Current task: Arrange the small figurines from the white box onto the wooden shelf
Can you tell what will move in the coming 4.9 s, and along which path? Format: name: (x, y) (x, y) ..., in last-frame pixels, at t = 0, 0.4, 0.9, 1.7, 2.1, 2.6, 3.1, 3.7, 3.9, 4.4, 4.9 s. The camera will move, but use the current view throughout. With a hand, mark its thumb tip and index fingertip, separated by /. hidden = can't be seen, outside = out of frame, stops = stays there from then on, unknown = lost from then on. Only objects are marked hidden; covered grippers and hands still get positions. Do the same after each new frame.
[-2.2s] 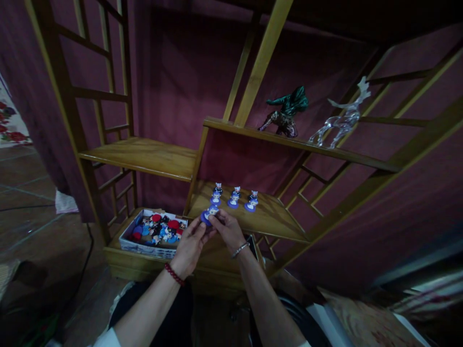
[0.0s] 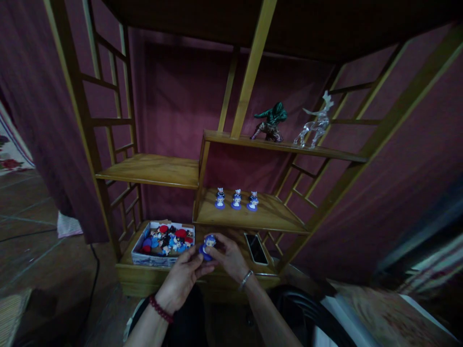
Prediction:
white figurine on purple base: (208, 247) (211, 245) (222, 249) (226, 247) (230, 243) (235, 242) (233, 241) (256, 236) (261, 232) (272, 222) (276, 214)
left hand: (205, 255)/(207, 247) (206, 253)/(208, 247) (216, 257)/(219, 253) (221, 255)/(222, 249) (227, 251)/(226, 243) (230, 249)/(228, 246) (229, 247)/(228, 245) (254, 241)/(256, 239) (258, 241)/(262, 236) (263, 234)/(269, 226) (273, 232)/(276, 221)
right hand: (206, 249)/(205, 239) (209, 247)/(207, 238) (219, 252)/(216, 243) (224, 251)/(221, 238) (227, 247)/(225, 238) (233, 245)/(231, 240) (234, 246)/(231, 237) (252, 241)/(250, 234) (258, 237)/(255, 233) (267, 226)/(266, 222) (272, 217)/(271, 216)

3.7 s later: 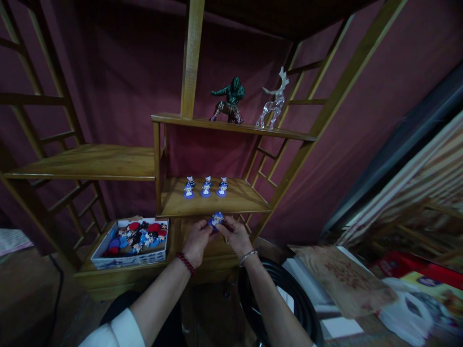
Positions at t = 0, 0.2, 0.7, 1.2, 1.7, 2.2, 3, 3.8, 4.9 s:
white figurine on purple base: (216, 221) (222, 216) (233, 204) (240, 196) (238, 191) (234, 189) stops
left hand: (217, 225)/(218, 223) (222, 224)/(224, 219) (227, 217)/(233, 208) (237, 213)/(240, 203) (241, 215)/(237, 205) (240, 221)/(237, 205) (238, 221)/(237, 205) (210, 220)/(213, 217) (185, 206)/(182, 197)
right hand: (216, 225)/(215, 219) (222, 220)/(221, 216) (231, 208)/(231, 205) (238, 199)/(238, 198) (237, 194)/(237, 194) (235, 192)/(235, 191) (243, 191)/(244, 190) (206, 197)/(205, 200) (185, 196)/(192, 197)

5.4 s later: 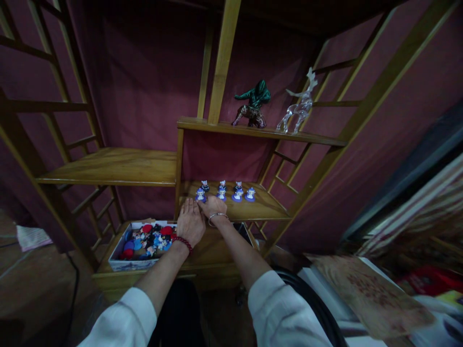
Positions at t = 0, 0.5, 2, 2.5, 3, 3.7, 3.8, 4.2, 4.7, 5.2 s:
right hand: (199, 200)/(205, 201) (196, 201)/(203, 202) (215, 200)/(224, 197) (217, 198)/(224, 196) (213, 199)/(219, 194) (211, 199)/(218, 195) (211, 199)/(218, 195) (218, 199)/(222, 196) (234, 202)/(240, 197) (235, 200)/(243, 198)

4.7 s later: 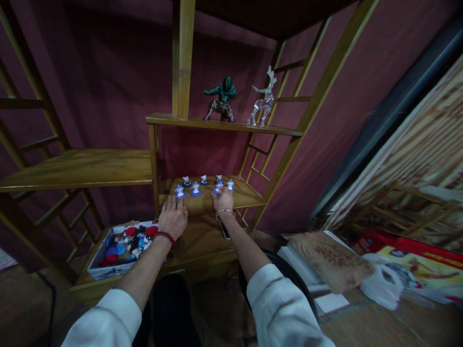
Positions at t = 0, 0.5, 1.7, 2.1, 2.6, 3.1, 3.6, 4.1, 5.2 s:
right hand: (214, 194)/(219, 189) (215, 192)/(223, 190) (209, 190)/(216, 187) (208, 191)/(214, 187) (209, 193)/(216, 186) (221, 191)/(224, 186) (225, 192)/(234, 186) (224, 191)/(234, 188) (223, 191)/(229, 185)

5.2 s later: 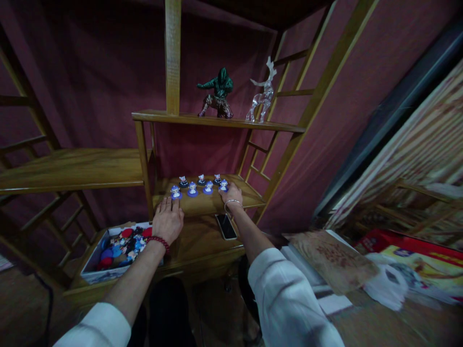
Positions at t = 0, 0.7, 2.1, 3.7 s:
left hand: (181, 210)/(178, 199) (180, 210)/(178, 198) (177, 223)/(177, 210) (132, 270)/(136, 260)
right hand: (221, 191)/(227, 185) (220, 191)/(227, 186) (215, 206)/(214, 201) (145, 255)/(142, 257)

